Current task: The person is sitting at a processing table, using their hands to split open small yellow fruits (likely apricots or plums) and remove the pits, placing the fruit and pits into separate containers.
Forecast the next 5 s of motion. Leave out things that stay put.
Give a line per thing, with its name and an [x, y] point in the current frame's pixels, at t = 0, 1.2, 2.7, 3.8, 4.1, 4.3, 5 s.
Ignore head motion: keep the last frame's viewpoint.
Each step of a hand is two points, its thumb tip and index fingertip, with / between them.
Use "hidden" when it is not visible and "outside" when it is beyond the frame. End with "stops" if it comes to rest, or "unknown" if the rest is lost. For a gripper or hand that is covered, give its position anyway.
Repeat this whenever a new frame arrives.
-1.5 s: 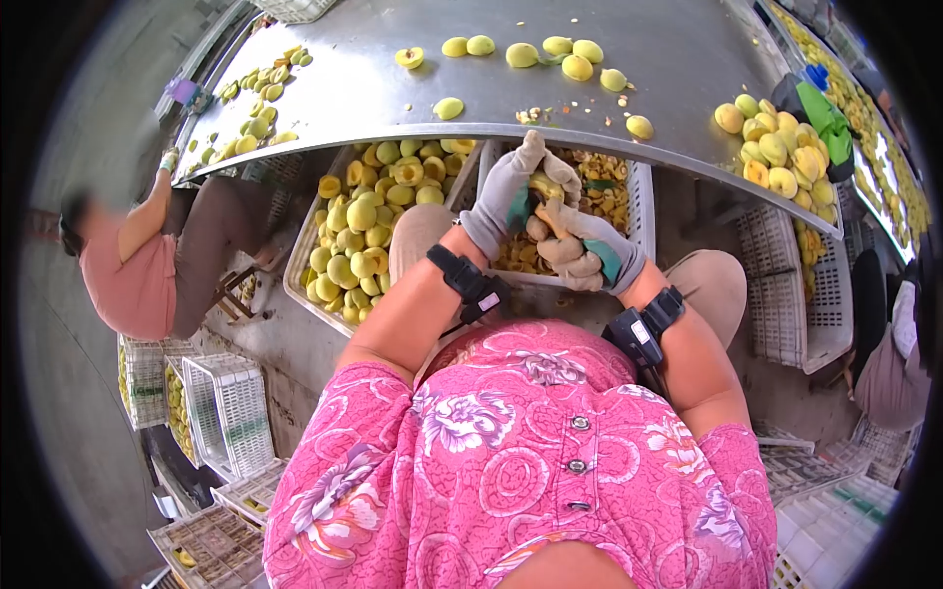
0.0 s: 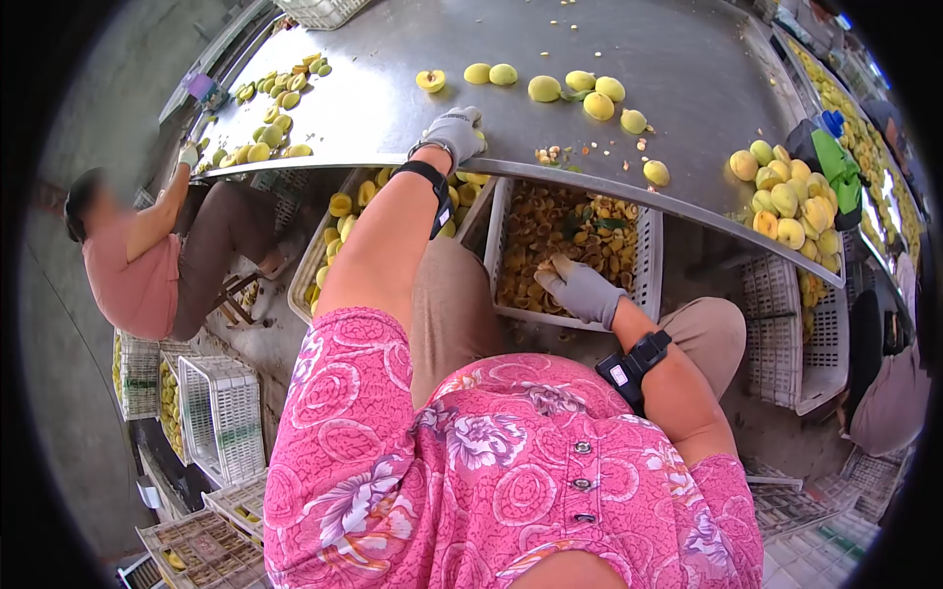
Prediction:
small pitting knife: [547, 267] [556, 248] [562, 235] [510, 306] [510, 302] [497, 294] [568, 262]
yellow-green peach half: [544, 88] [544, 88] [553, 211] [521, 275] [511, 269] [488, 252] hidden
left hand: [484, 141]/[479, 118] [467, 114]/[459, 94] [532, 190]/[556, 185] [515, 215]/[541, 255] [482, 210]/[520, 248] [447, 206]/[486, 224] [404, 179]/[382, 147]
right hand: [541, 274]/[549, 272] [556, 249]/[558, 255] [559, 238]/[551, 245] [526, 290]/[511, 324] [522, 284]/[505, 321] [511, 276]/[493, 313] [562, 283]/[572, 274]

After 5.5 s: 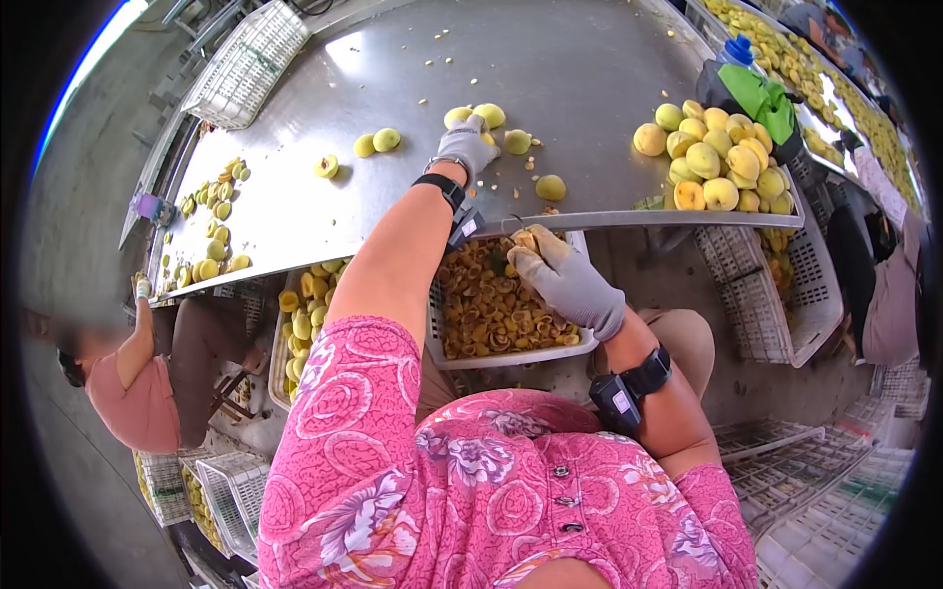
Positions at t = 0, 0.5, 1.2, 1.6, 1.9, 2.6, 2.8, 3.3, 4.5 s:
small pitting knife: [525, 240] [501, 241] [463, 274] [449, 325] [428, 336] [506, 342] [492, 327] [491, 302] [462, 266]
yellow peach half: [485, 140] [464, 192] [459, 253] [456, 292] [425, 302] hidden hidden hidden hidden
yellow-green peach half: [489, 115] [489, 115] [489, 115] [489, 115] [489, 115] [489, 115] [489, 115] [491, 132] [457, 251]
left hand: [502, 147]/[484, 126] [440, 172]/[464, 163] [434, 224]/[464, 224] [427, 242]/[467, 273] [381, 258]/[422, 285] [345, 240]/[341, 225] [439, 141]/[434, 113] [492, 135]/[497, 121] [432, 238]/[457, 224]
right hand: [518, 253]/[518, 251] [502, 251]/[492, 257] [462, 278]/[455, 286] [456, 306]/[458, 337] [437, 321]/[432, 356] [503, 344]/[515, 336] [487, 332]/[500, 323] [487, 317]/[499, 309] [462, 274]/[456, 290]

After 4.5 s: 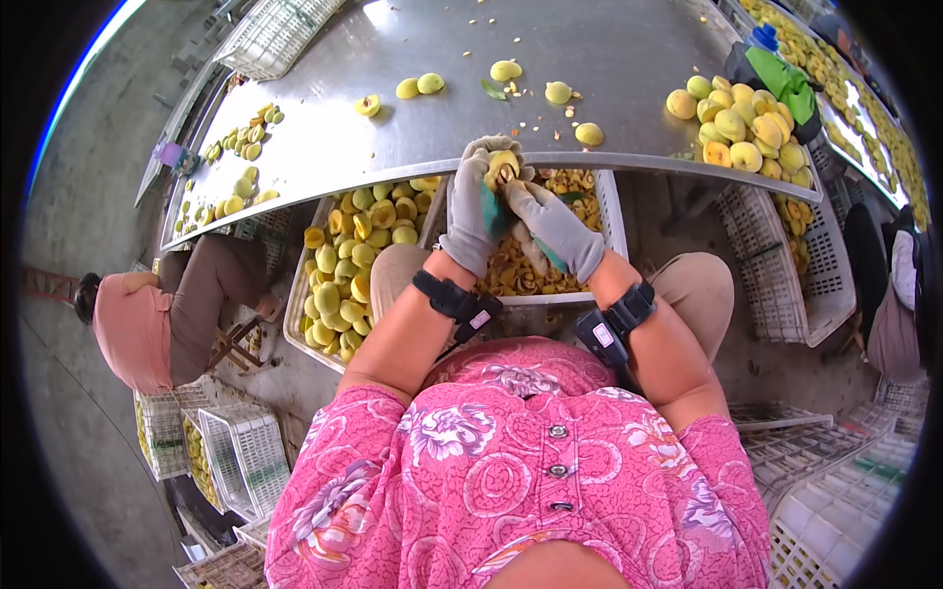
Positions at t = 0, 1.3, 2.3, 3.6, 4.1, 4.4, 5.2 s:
small pitting knife: [508, 178] [498, 192] [499, 201] [477, 248] [437, 275] [435, 268] [513, 262]
yellow-green peach half: [502, 166] [493, 178] [489, 185] [484, 228] [440, 255] [434, 240] hidden
left hand: [480, 151]/[505, 141] [461, 145]/[499, 156] [452, 158]/[490, 161] [473, 178]/[494, 217] [419, 201]/[454, 232] [408, 200]/[445, 231] [351, 200]/[339, 182]
right hand: [508, 184]/[500, 204] [498, 201]/[487, 213] [497, 210]/[503, 203] [475, 236]/[477, 268] [444, 251]/[445, 287] [440, 251]/[436, 290] [510, 269]/[528, 267]

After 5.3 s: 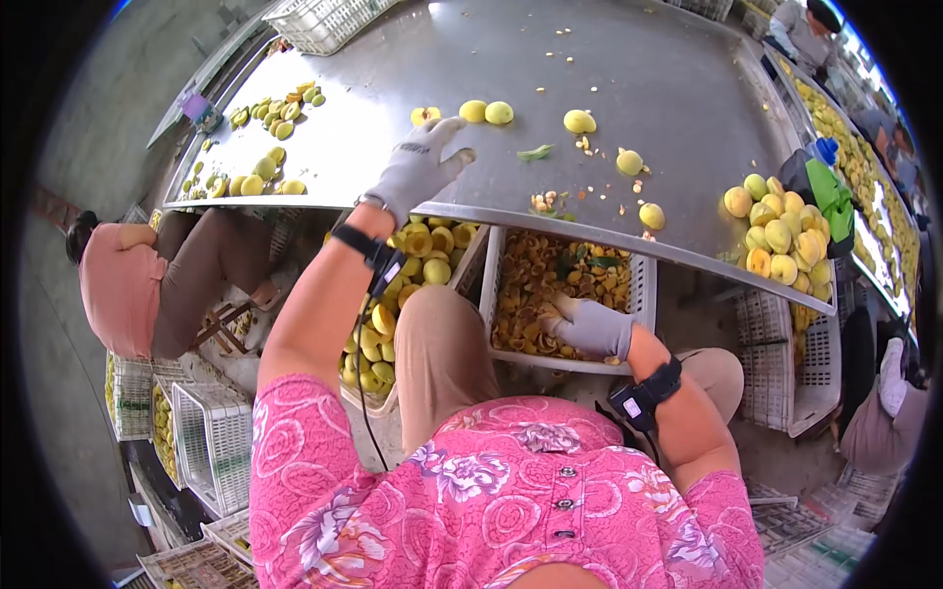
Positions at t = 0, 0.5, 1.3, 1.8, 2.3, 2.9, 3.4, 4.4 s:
small pitting knife: [550, 309] [555, 269] [560, 251] [533, 283] [527, 300] [517, 318] [516, 332] [487, 353]
yellow-green peach half: [500, 112] [512, 117] [532, 242] [517, 266] [519, 284] [512, 297] [513, 310] [476, 337]
left hand: [455, 163]/[445, 132] [512, 122]/[514, 106] [510, 240]/[522, 206] [490, 243]/[512, 228] [489, 234]/[523, 248] [486, 237]/[521, 268] [499, 246]/[524, 286] [471, 279]/[488, 319]
right hand: [547, 317]/[561, 316] [552, 285]/[557, 280] [554, 260]/[547, 268] [532, 290]/[527, 298] [524, 302]/[516, 302] [518, 316]/[513, 338] [514, 329]/[513, 356] [493, 334]/[480, 368]

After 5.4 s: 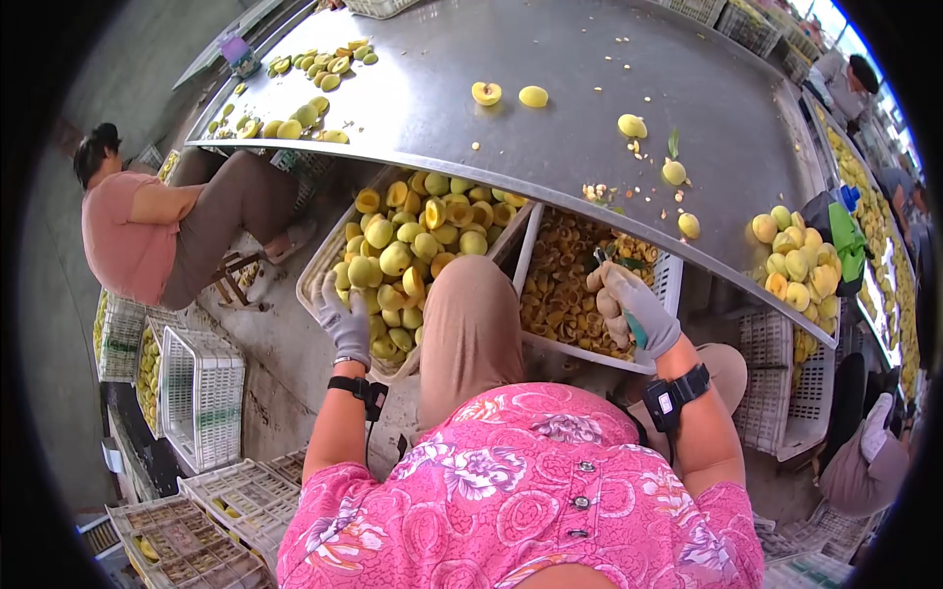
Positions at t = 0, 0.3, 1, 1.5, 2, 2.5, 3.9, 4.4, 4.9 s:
small pitting knife: [603, 262] [593, 233] [623, 208] [620, 233] [602, 264] [584, 289] [588, 240] [598, 227] [614, 262]
yellow peach half: [533, 96] [533, 96] [573, 123] [599, 215] [592, 242] [579, 254] hidden hidden hidden
yellow peach half: [486, 93] [486, 93] [486, 93] [486, 93] [486, 93] [486, 93] [499, 96] [564, 181] [607, 245]
left hand: [364, 288]/[347, 265] [493, 119]/[483, 91] [576, 115]/[574, 105] [595, 189]/[610, 188] [587, 185]/[614, 221] [566, 200]/[589, 246] [501, 93]/[489, 72] [541, 139]/[558, 153] [590, 209]/[610, 214]
right hand: [607, 263]/[596, 281] [606, 236]/[593, 254] [623, 222]/[613, 236] [621, 237]/[607, 244] [602, 264]/[591, 278] [599, 274]/[584, 307] [601, 244]/[582, 273] [597, 246]/[588, 255] [614, 266]/[601, 273]

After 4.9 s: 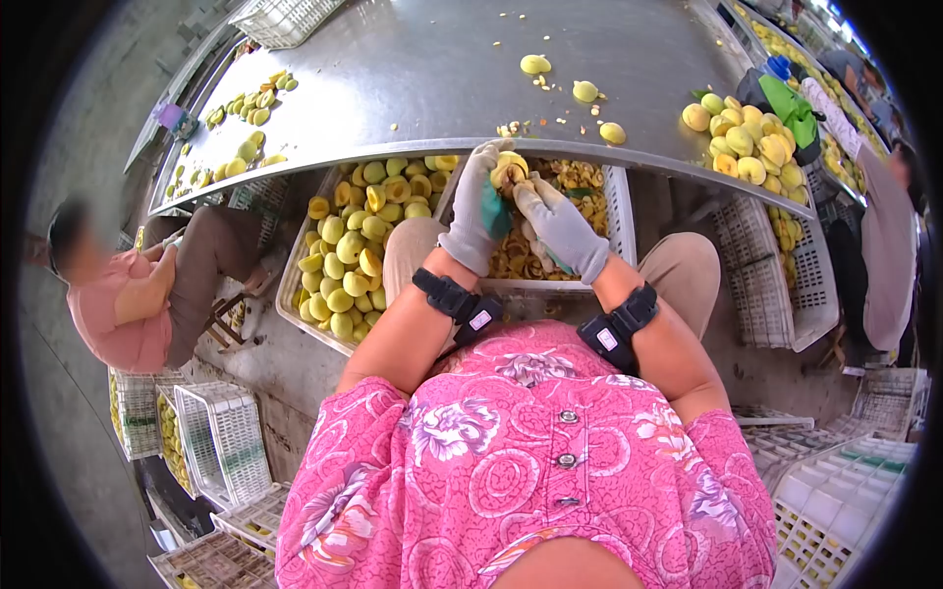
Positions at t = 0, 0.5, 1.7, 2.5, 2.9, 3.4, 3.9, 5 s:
small pitting knife: [520, 183] [509, 211] [472, 253] [562, 210] [597, 171] [595, 165] [633, 151] [557, 181]
yellow peach half: [508, 169] [503, 190] [459, 218] hidden hidden hidden hidden hidden
yellow-green peach half: [535, 65] [535, 65] [535, 65] [535, 65] [535, 65] [557, 102] [608, 128] [549, 168]
left hand: [485, 145]/[506, 143] [471, 150]/[505, 164] [424, 177]/[451, 199] [383, 151]/[360, 126] [542, 58]/[524, 36] [545, 75]/[540, 69] [615, 133]/[613, 110] [526, 139]/[555, 143]
right hand: [519, 186]/[513, 198] [505, 213]/[503, 230] [485, 233]/[475, 270] [557, 223]/[565, 219] [593, 179]/[601, 175] [589, 175]/[593, 173] [629, 155]/[620, 160] [556, 188]/[558, 181]

